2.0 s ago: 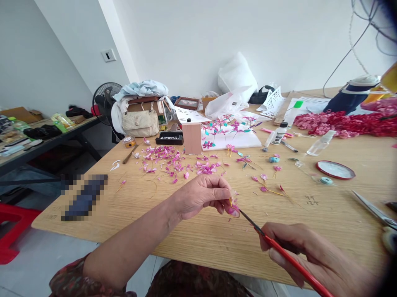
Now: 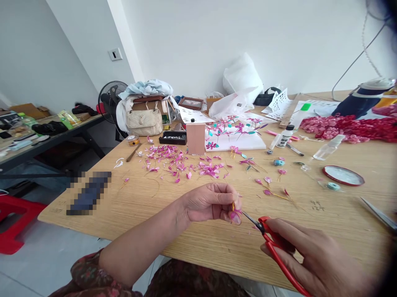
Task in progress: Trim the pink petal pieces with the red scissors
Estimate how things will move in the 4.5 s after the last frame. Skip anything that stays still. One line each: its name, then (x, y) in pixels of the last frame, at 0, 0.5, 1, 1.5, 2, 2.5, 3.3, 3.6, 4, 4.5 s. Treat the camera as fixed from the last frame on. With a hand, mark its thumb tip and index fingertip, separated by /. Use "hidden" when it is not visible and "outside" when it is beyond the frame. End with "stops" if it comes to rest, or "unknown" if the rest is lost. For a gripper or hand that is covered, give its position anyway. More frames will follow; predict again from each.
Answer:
red scissors: (273, 240) (267, 243) (267, 243) (270, 242) (281, 241) (276, 199) (265, 182) (279, 181) (282, 204) (280, 191)
pink petal piece on gold stem: (234, 215) (238, 209) (242, 210) (242, 210) (238, 203) (246, 200) (255, 203) (239, 185) (236, 179) (247, 187)
left hand: (237, 197)/(232, 204) (235, 193)/(230, 198) (239, 194)/(233, 198) (241, 194)/(234, 197) (236, 188)/(230, 193) (238, 189)/(236, 196) (249, 217)/(242, 218) (242, 201)/(233, 202) (238, 194)/(234, 198) (235, 194)/(239, 201)
right hand: (265, 240)/(267, 245) (256, 241)/(263, 255) (257, 240)/(262, 252) (260, 235)/(266, 252) (262, 231)/(268, 247) (247, 198)/(254, 199) (254, 200)/(258, 194) (261, 179)/(262, 191) (253, 200)/(259, 202) (252, 184)/(262, 187)

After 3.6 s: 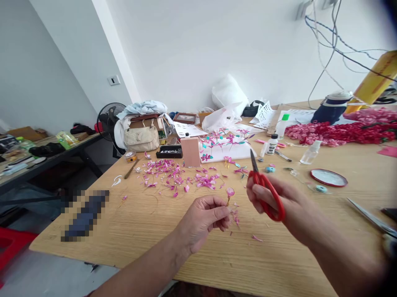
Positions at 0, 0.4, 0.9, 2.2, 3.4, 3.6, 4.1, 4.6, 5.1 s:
red scissors: (263, 188) (268, 209) (265, 197) (261, 210) (264, 203) (263, 201) stops
pink petal piece on gold stem: (230, 194) (227, 189) (238, 196) (238, 208) (241, 202) (241, 201) (239, 202) (240, 201) (237, 197)
left hand: (233, 209)/(227, 211) (231, 203)/(227, 207) (228, 203)/(233, 210) (245, 197)/(240, 206) (247, 195)/(241, 205) (246, 194)/(241, 204) (248, 194)/(239, 204) (243, 191)/(240, 204) (240, 189)/(235, 198)
right hand: (247, 187)/(251, 199) (243, 207)/(250, 209) (240, 193)/(250, 194) (240, 209)/(248, 207) (242, 205)/(250, 198) (242, 204)/(250, 197) (240, 205)/(247, 201) (241, 203)/(249, 198) (242, 204)/(250, 198)

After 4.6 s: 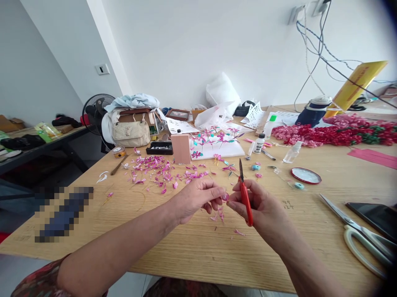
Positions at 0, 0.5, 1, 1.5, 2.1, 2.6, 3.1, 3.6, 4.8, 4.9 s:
red scissors: (245, 196) (245, 197) (249, 194) (243, 198) (256, 192) (249, 191) (242, 201) (256, 230) (243, 164) (243, 161)
pink petal piece on gold stem: (225, 197) (222, 193) (230, 187) (230, 188) (232, 201) (230, 201) (219, 202) (204, 212) (225, 168) (227, 168)
left hand: (228, 188)/(225, 200) (225, 186)/(220, 195) (229, 194)/(234, 197) (235, 197)/(237, 202) (227, 208)/(228, 213) (219, 203)/(220, 203) (213, 194)/(210, 196) (212, 197)/(206, 200) (216, 165)/(213, 169) (214, 162)/(217, 169)
right hand: (226, 199)/(234, 194) (226, 201)/(234, 194) (233, 195)/(236, 190) (230, 198)/(230, 197) (235, 195)/(238, 192) (228, 197)/(235, 194) (224, 199)/(231, 197) (239, 229)/(246, 240) (226, 165)/(231, 165) (228, 166)/(234, 165)

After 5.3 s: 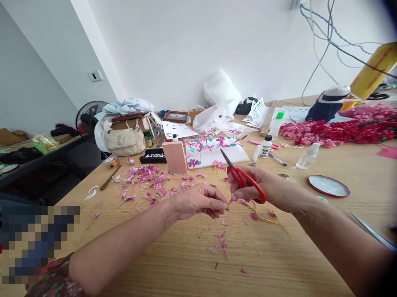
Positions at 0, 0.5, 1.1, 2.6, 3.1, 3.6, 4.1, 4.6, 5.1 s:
red scissors: (243, 179) (248, 199) (234, 208) (247, 192) (244, 193) (245, 193) (256, 184) (302, 169) (331, 165)
pink petal piece on gold stem: (233, 199) (209, 176) (202, 176) (229, 198) (227, 201) (230, 203) (227, 198) (238, 176) (253, 169)
left hand: (231, 207)/(228, 209) (216, 185)/(208, 189) (211, 181)/(204, 186) (221, 196)/(224, 196) (225, 201)/(225, 204) (226, 203)/(226, 205) (226, 204)/(225, 206) (236, 182)/(235, 184) (251, 174)/(251, 173)
right hand: (233, 195)/(234, 187) (235, 185)/(232, 204) (223, 204)/(230, 213) (231, 194)/(234, 191) (229, 200)/(234, 195) (230, 200)/(236, 195) (239, 186)/(244, 185) (278, 167)/(286, 168) (302, 162)/(314, 163)

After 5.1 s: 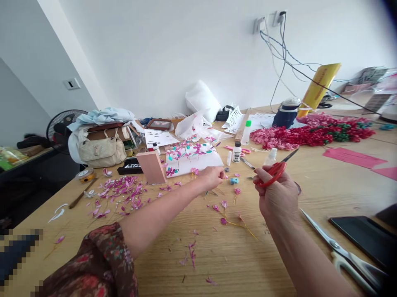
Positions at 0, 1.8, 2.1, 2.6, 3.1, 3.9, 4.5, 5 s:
red scissors: (275, 171) (285, 171) (283, 172) (259, 172) (245, 177) (241, 179) (241, 180) (238, 181)
pink petal piece on gold stem: (225, 175) hidden hidden (232, 168) (226, 182) (224, 183) stops
left hand: (222, 180)/(222, 179) (237, 174)/(234, 171) (240, 174)/(237, 171) (227, 183)/(223, 183) (220, 186)/(219, 186) (224, 188)/(225, 186) (221, 190)/(225, 186) (220, 191)/(224, 188)
right hand: (254, 169)/(264, 168) (267, 164)/(276, 167) (265, 165)/(273, 167) (244, 168)/(248, 168) (227, 177)/(234, 173) (224, 178)/(231, 176) (226, 178)/(231, 178) (224, 181)/(229, 180)

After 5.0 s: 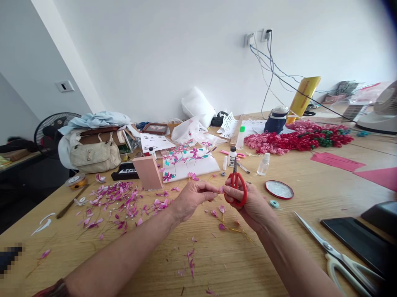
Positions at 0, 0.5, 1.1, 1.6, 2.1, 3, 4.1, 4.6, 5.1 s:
red scissors: (236, 186) (236, 185) (256, 177) (256, 178) (258, 177) (229, 190) (187, 249) (181, 264) outside
pink petal piece on gold stem: (221, 190) (220, 191) (213, 172) hidden hidden hidden (159, 241) (158, 237) (147, 249)
left hand: (219, 196)/(222, 193) (219, 196)/(220, 197) (216, 170)/(213, 168) (217, 175)/(214, 172) (218, 186)/(217, 187) (212, 188)/(212, 189) (155, 227)/(158, 241) (157, 259)/(158, 266) (149, 271)/(149, 278)
right hand: (222, 186)/(227, 184) (219, 187)/(227, 184) (239, 172)/(246, 176) (240, 173)/(246, 175) (241, 173)/(248, 175) (213, 189)/(220, 190) (162, 262)/(177, 240) (153, 265)/(172, 245) outside

